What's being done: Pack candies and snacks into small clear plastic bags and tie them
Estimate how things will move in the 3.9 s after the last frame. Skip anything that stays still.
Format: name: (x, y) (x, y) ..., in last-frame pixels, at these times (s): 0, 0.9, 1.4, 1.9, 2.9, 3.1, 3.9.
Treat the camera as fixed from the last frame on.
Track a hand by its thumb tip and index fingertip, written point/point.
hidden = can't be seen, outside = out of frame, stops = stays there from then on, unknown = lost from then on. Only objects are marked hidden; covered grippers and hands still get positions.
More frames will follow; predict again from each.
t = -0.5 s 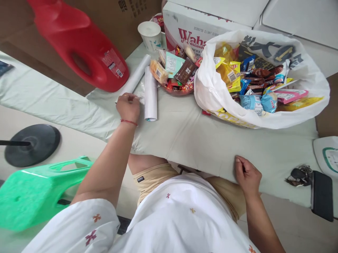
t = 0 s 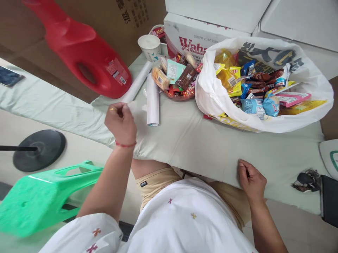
clear plastic wrap sheet: hidden (205, 155) (206, 156) (214, 154) (212, 157) (211, 159) (214, 164)
left hand: (130, 108)/(132, 107) (204, 154)/(198, 156) (205, 157)/(202, 160) (208, 156)/(203, 160) (208, 154)/(203, 159) (205, 154)/(199, 158) (212, 158)/(207, 160)
right hand: (242, 166)/(240, 162) (212, 160)/(216, 153) (209, 159)/(207, 159) (218, 158)/(217, 156) (220, 159)/(219, 158) (225, 159)/(222, 155) (222, 158)/(220, 155)

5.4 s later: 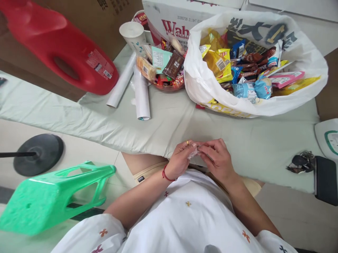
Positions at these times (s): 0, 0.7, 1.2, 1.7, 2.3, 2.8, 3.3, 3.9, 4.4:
clear plastic wrap sheet: (194, 151) (217, 150) (212, 148) (205, 153) (211, 147) (214, 145) (217, 142) (217, 143) (214, 143)
left hand: (199, 144)/(196, 149) (192, 136)/(202, 146) (208, 147)/(201, 148) (211, 149)/(210, 155) (202, 138)/(196, 143) (203, 137)/(198, 142) (212, 148)/(198, 139) (204, 135)/(202, 141) (194, 124)/(190, 132)
right hand: (204, 153)/(199, 151) (224, 145)/(224, 146) (223, 141)/(222, 144) (214, 142)/(213, 144) (226, 140)/(224, 142) (236, 134)/(232, 139) (237, 133)/(234, 138) (242, 137)/(238, 141) (245, 135)/(243, 139)

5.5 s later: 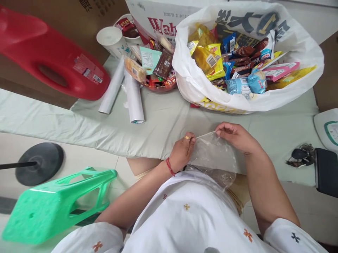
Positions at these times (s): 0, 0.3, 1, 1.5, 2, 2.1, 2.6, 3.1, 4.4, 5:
clear plastic wrap sheet: (213, 157) (206, 146) (214, 143) (215, 143) (219, 143) (220, 144) (220, 145) (220, 145) (211, 140) (211, 140)
small blue cracker packet: (257, 82) (257, 82) (257, 82) (257, 82) (257, 82) (257, 82) (257, 82) (257, 82) (257, 82) (289, 60)
left hand: (194, 139)/(196, 141) (186, 137)/(188, 134) (197, 142)/(201, 134) (205, 153)/(202, 133) (203, 159)/(200, 130) (203, 160)/(200, 130) unknown
right hand: (215, 133)/(215, 135) (209, 120)/(207, 121) (216, 120)/(214, 117) (236, 136)/(238, 137) (242, 145)/(246, 149) (246, 145)/(249, 149) (247, 119)/(249, 122) (193, 166)/(188, 154) (215, 158)/(207, 149) (266, 74)/(286, 46)

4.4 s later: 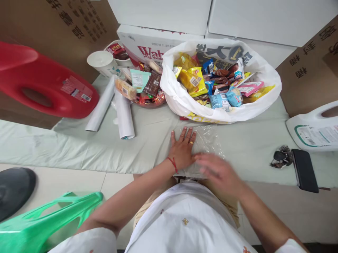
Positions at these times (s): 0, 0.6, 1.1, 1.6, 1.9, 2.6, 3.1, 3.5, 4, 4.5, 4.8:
small blue cracker packet: (234, 97) (251, 82) (201, 143) (201, 147) (201, 149) (200, 145) stops
flat yellow and white snack packet: (242, 80) (242, 80) (242, 80) (242, 80) (242, 80) (242, 80) (238, 81) (235, 82) (245, 89) stops
light blue and white snack packet: (219, 101) (219, 101) (219, 101) (219, 101) (219, 101) (219, 101) (219, 101) (219, 101) (219, 101) (218, 96) (238, 97)
left hand: (202, 151)/(196, 133) (201, 149)/(197, 133) (193, 143)/(194, 131) (194, 142)/(194, 131) (193, 141)/(194, 130) (199, 146)/(194, 131) stops
right hand: (204, 168)/(196, 159) (237, 92)/(248, 71) (199, 145)/(206, 136) (204, 152)/(204, 140) (208, 149)/(205, 141) (209, 140)/(204, 134) (232, 88)/(230, 83) (244, 79)/(242, 77) (253, 72)/(246, 69) (221, 104)/(217, 105) (208, 104)/(207, 102)

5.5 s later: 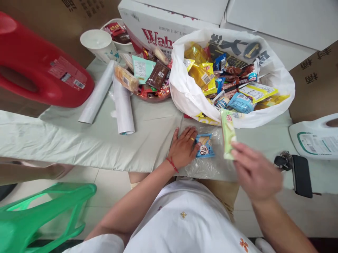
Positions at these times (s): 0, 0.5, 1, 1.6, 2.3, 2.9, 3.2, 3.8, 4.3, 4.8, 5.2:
clear plastic wrap sheet: (207, 151) (207, 151) (207, 151) (209, 152) (205, 155) (206, 153) (206, 153) (209, 150) (212, 149) (214, 148) (214, 144)
small blue cracker packet: (204, 146) (204, 146) (204, 146) (210, 145) (206, 141) (233, 143) (216, 144) (209, 144) stops
green snack stick packet: (229, 134) (204, 148) (197, 151) (201, 152) (202, 153) (210, 153) (210, 153) (210, 153) (210, 153) (212, 156) (214, 155)
left hand: (200, 144)/(199, 133) (192, 138)/(196, 130) (185, 133)/(181, 132) (189, 133)/(187, 136) (193, 153)/(195, 153) (197, 156)/(205, 151) (193, 153)/(203, 149) (184, 146)/(185, 147) (188, 150)/(192, 146) (199, 150)/(203, 152) (203, 139)/(201, 142)
right hand: (227, 164)/(224, 157) (211, 168)/(204, 167) (200, 173)/(191, 171) (210, 171)/(203, 166) (207, 148)/(213, 136) (229, 147)/(234, 139) (215, 150)/(217, 140) (209, 172)/(206, 168) (220, 169)/(217, 169) (222, 168)/(220, 172) (227, 149)/(225, 152)

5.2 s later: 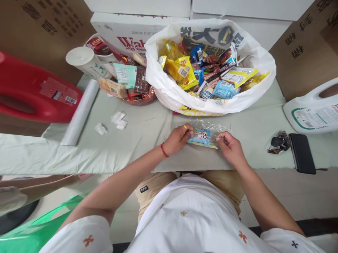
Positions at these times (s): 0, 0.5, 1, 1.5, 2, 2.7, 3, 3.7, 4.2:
clear plastic wrap sheet: (204, 134) (204, 132) (203, 132) (208, 132) (212, 141) (200, 135) (196, 135) (198, 139) (202, 141)
small blue cracker packet: (200, 137) (200, 134) (198, 133) (206, 135) (209, 141) (198, 135) (194, 135) (198, 138) (202, 140)
green snack stick packet: (203, 145) (202, 143) (201, 142) (208, 144) (209, 148) (199, 147) (194, 146) (191, 147) hidden
left hand: (192, 131)/(192, 135) (188, 125)/(187, 128) (180, 133)/(176, 136) (204, 134)/(207, 129) (207, 138)/(211, 135) (202, 135)/(203, 132) (199, 139)/(191, 119) (196, 140)/(193, 144) (195, 146)/(199, 147)
right hand: (217, 138)/(217, 141) (219, 139)/(221, 142) (219, 139)/(221, 142) (219, 139)/(221, 143) (207, 124)/(207, 122) (205, 131)/(201, 132) (202, 135)/(198, 134) (202, 140)/(197, 137) (204, 147)/(199, 142)

